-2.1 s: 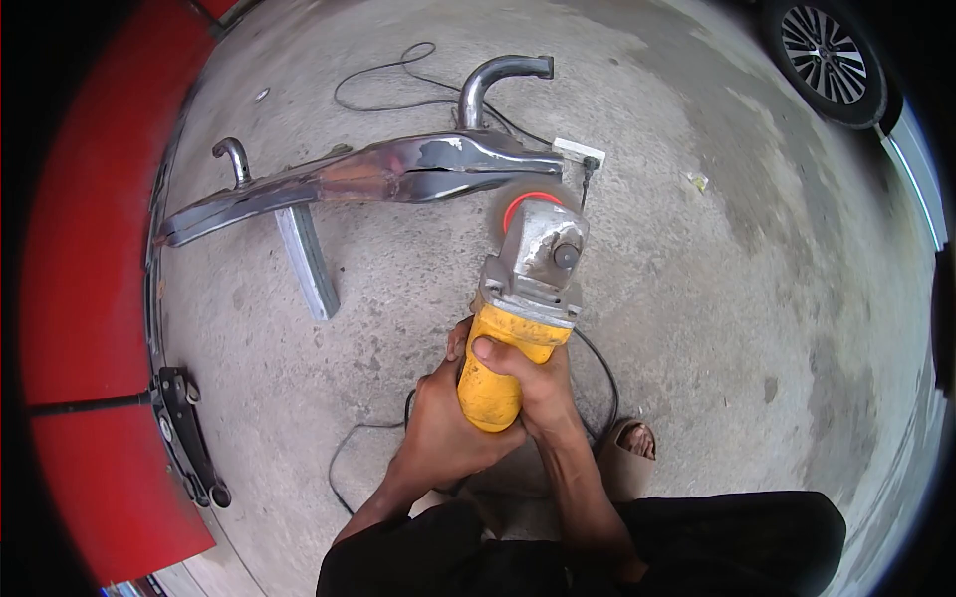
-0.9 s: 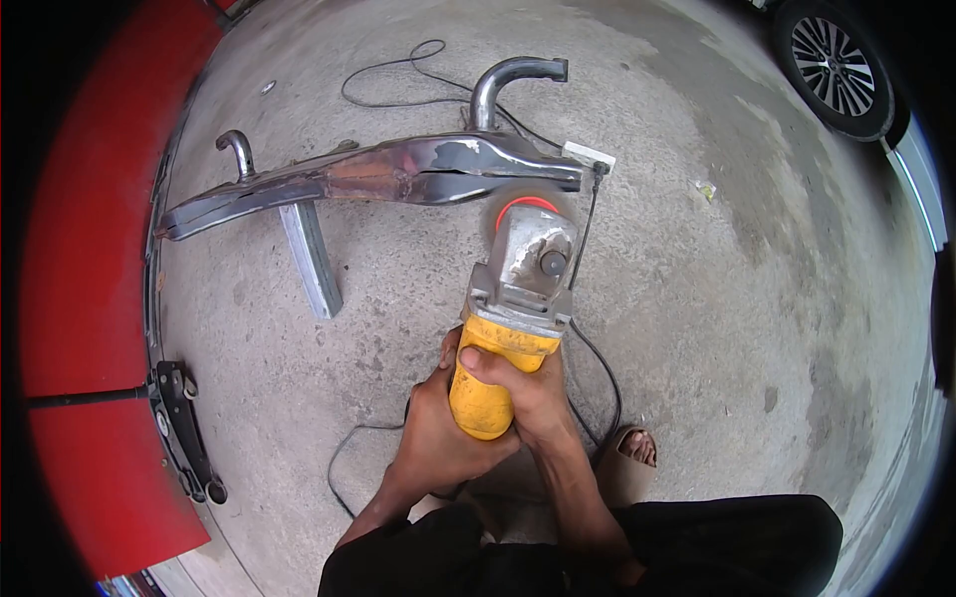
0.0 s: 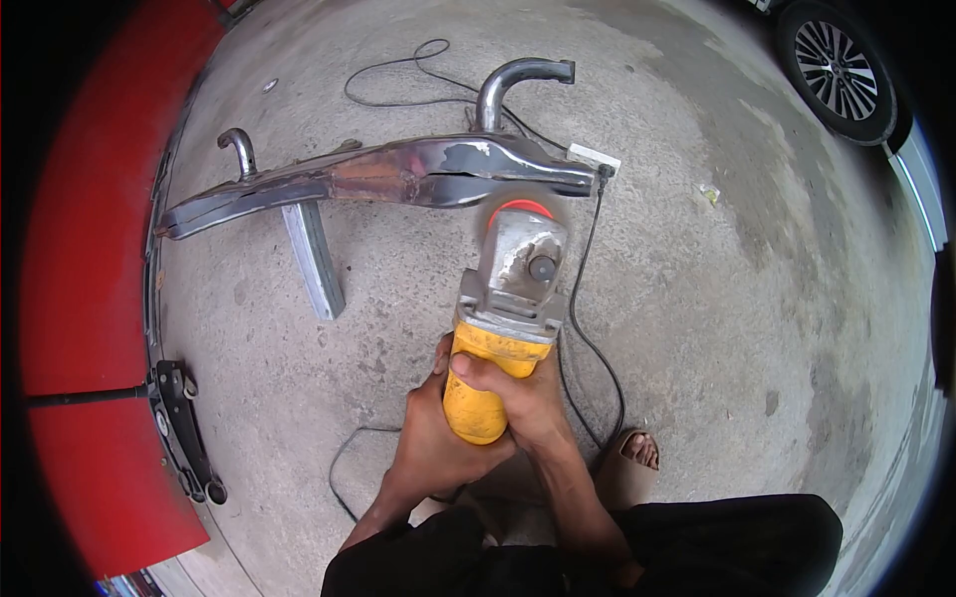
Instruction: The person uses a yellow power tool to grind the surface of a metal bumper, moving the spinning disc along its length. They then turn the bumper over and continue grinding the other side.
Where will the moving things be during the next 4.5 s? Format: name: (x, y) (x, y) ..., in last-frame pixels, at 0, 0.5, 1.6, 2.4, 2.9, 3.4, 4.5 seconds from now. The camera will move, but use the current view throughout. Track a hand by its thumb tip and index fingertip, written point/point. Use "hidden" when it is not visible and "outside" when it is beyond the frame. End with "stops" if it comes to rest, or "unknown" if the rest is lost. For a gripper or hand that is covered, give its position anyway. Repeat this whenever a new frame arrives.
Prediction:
yellow angle grinder: (503, 328) (483, 324) (486, 325) (513, 325) (527, 326) (538, 327) (485, 325)
left hand: (520, 436)/(487, 367) (503, 431)/(471, 358) (506, 433)/(475, 369) (520, 436)/(493, 371) (528, 436)/(497, 360) (538, 436)/(505, 373) (501, 432)/(465, 362)

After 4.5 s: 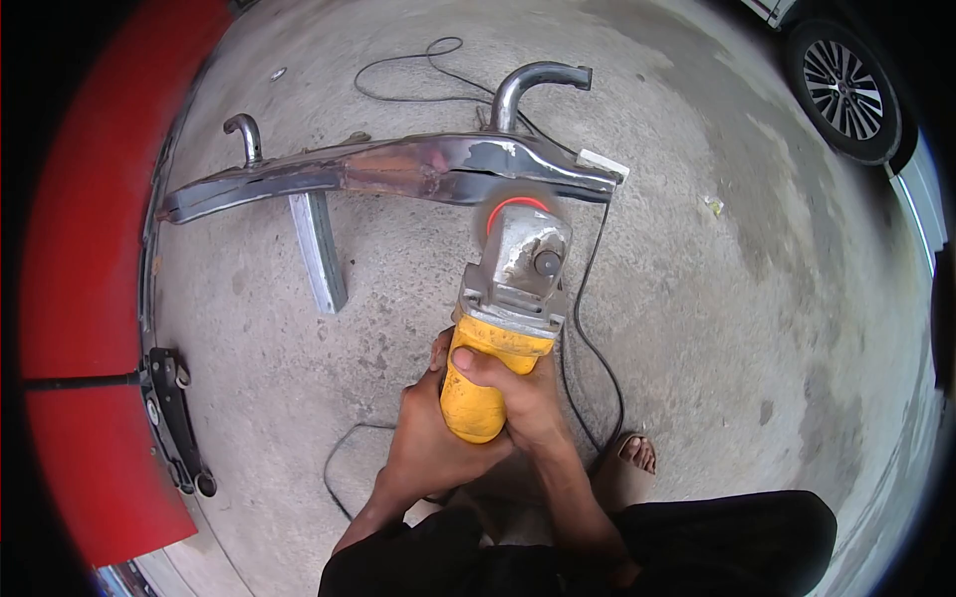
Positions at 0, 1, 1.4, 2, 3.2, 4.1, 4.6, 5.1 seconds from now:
yellow angle grinder: (505, 324) (563, 329) (557, 327) (537, 326) (548, 331) (524, 325) (501, 323) (482, 322)
left hand: (515, 431)/(480, 360) (554, 432)/(526, 366) (551, 434)/(522, 372) (540, 437)/(513, 368) (541, 434)/(514, 371) (525, 434)/(497, 366) (514, 435)/(488, 363) (496, 433)/(466, 354)
right hand: (447, 359)/(452, 327) (510, 359)/(514, 330) (503, 359)/(505, 330) (482, 362)/(488, 325) (496, 367)/(501, 329) (467, 360)/(475, 317) (442, 359)/(453, 321) (423, 356)/(434, 320)

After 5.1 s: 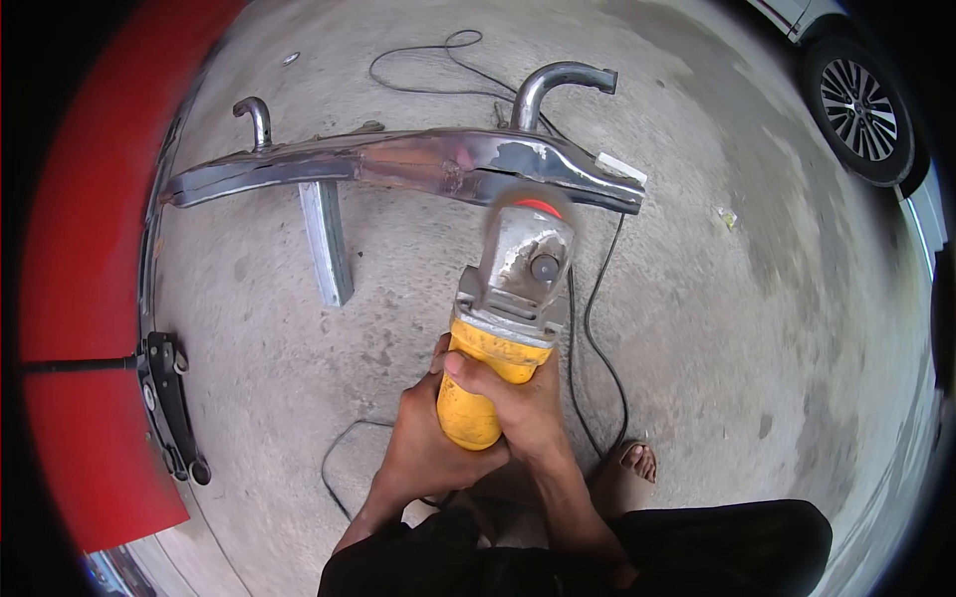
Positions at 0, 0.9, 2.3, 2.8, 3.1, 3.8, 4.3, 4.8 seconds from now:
yellow angle grinder: (503, 330) (422, 306) (353, 267) (310, 258) (344, 268) (305, 259) (239, 253) (254, 249)
left hand: (511, 443)/(483, 361) (444, 416)/(427, 352) (373, 349)/(361, 301) (339, 309)/(321, 282) (370, 331)/(345, 286) (327, 327)/(314, 285) (275, 290)/(257, 269) (285, 305)/(270, 273)
right hand: (442, 365)/(454, 327) (361, 335)/(379, 305) (317, 294)/(333, 268) (282, 286)/(288, 271) (306, 293)/(314, 273) (273, 274)/(285, 266) (219, 265)/(230, 262) (228, 262)/(238, 262)

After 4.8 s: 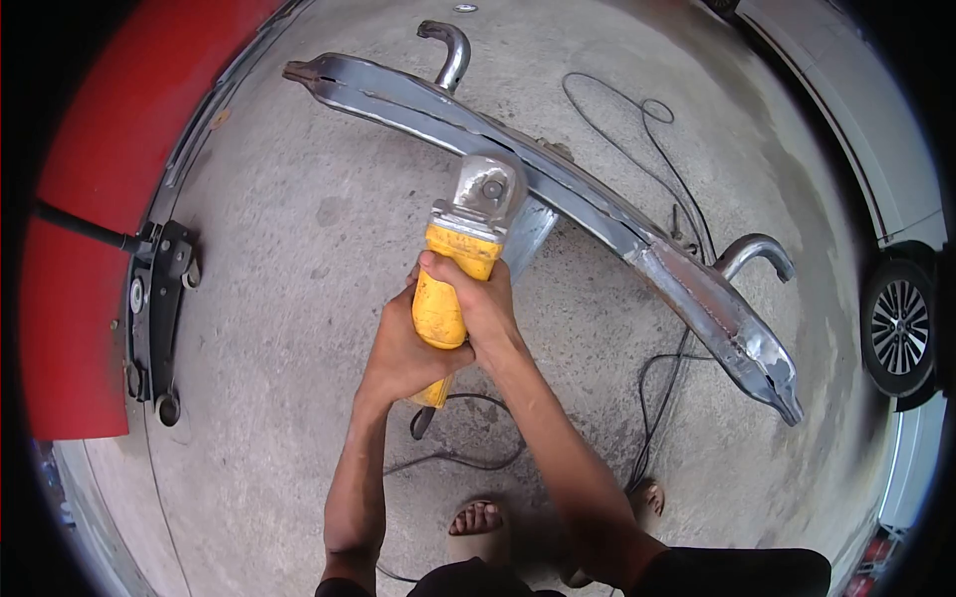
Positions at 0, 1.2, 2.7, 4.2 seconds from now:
yellow angle grinder: (462, 257) (527, 298) (581, 349) (617, 340)
left hand: (474, 354)/(458, 294) (511, 398)/(508, 338) (559, 442)/(558, 378) (598, 435)/(589, 365)
right hand: (422, 256)/(423, 256) (484, 297)/(490, 287) (541, 351)/(552, 335) (583, 348)/(586, 329)

